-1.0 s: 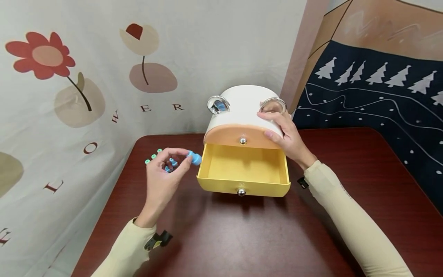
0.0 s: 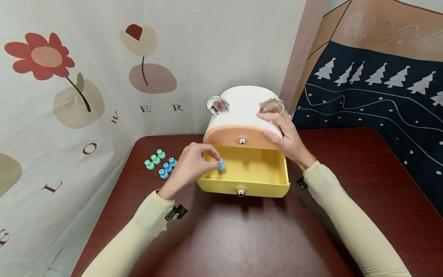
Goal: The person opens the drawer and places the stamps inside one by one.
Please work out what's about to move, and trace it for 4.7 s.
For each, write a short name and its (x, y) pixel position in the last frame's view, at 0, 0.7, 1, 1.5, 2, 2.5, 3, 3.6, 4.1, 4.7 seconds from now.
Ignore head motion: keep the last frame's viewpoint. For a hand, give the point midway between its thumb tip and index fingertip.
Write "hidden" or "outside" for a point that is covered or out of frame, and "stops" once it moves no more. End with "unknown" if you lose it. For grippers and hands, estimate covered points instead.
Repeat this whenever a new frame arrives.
blue stamp: (163, 174) (163, 174) (163, 174) (163, 174) (163, 174) (163, 174) (164, 173) (165, 173) (168, 177) (179, 164)
left hand: (214, 162) (216, 158) (204, 150) (167, 155) (152, 166) (155, 173) (152, 173) (155, 173) (158, 175) (168, 164)

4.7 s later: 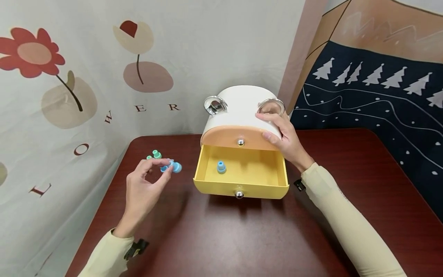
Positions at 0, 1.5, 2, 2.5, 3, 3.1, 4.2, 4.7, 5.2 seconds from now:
blue stamp: (176, 166) (232, 165) (238, 168) stops
left hand: (164, 166) (226, 164) (231, 168) (231, 166) (213, 149) (204, 145) (155, 169) stops

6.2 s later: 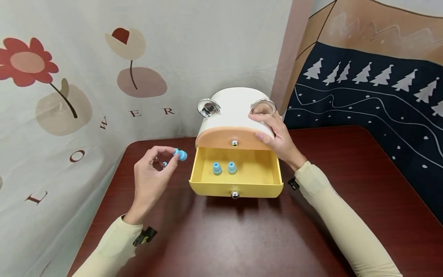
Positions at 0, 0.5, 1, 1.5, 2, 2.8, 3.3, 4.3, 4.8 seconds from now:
blue stamp: (181, 155) (213, 156) (237, 163) (247, 168) stops
left hand: (170, 154) (203, 154) (230, 161) (241, 167) (241, 168) (224, 162) (195, 147) (154, 161) (159, 166)

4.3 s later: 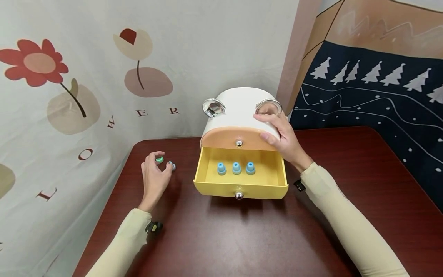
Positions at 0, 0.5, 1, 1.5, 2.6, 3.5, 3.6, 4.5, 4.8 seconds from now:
blue stamp: (172, 166) (171, 166) (174, 169) (174, 167) (218, 165) (234, 176) stops
left hand: (160, 160) (164, 166) (165, 168) (165, 166) (207, 163) (224, 176) (224, 176) (220, 166) (219, 190)

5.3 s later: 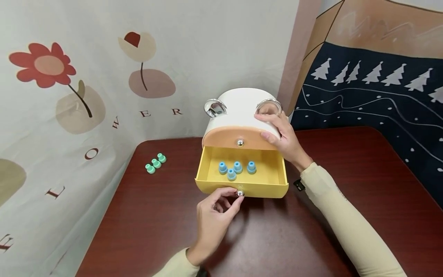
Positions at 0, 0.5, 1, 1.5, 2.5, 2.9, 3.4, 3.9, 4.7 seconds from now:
yellow drawer: (242, 174) (242, 167) (242, 159) stops
pale green drawer: hidden hidden (247, 172) (247, 172) (246, 170) (244, 170) (244, 181) (245, 187) (243, 187)
left hand: (234, 196) (235, 184) (238, 166) (236, 162) (240, 172) (240, 174) (241, 196) (243, 210) (207, 206)
right hand: (254, 124) (254, 126) (252, 132) stops

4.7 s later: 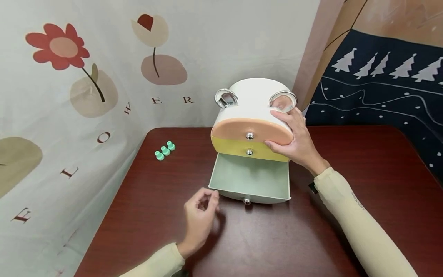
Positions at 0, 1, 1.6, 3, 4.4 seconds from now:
green stamp: (159, 155) (159, 155) (159, 155) (163, 164) (201, 163)
left hand: (212, 196) (144, 158) (150, 155) (155, 161) (192, 160)

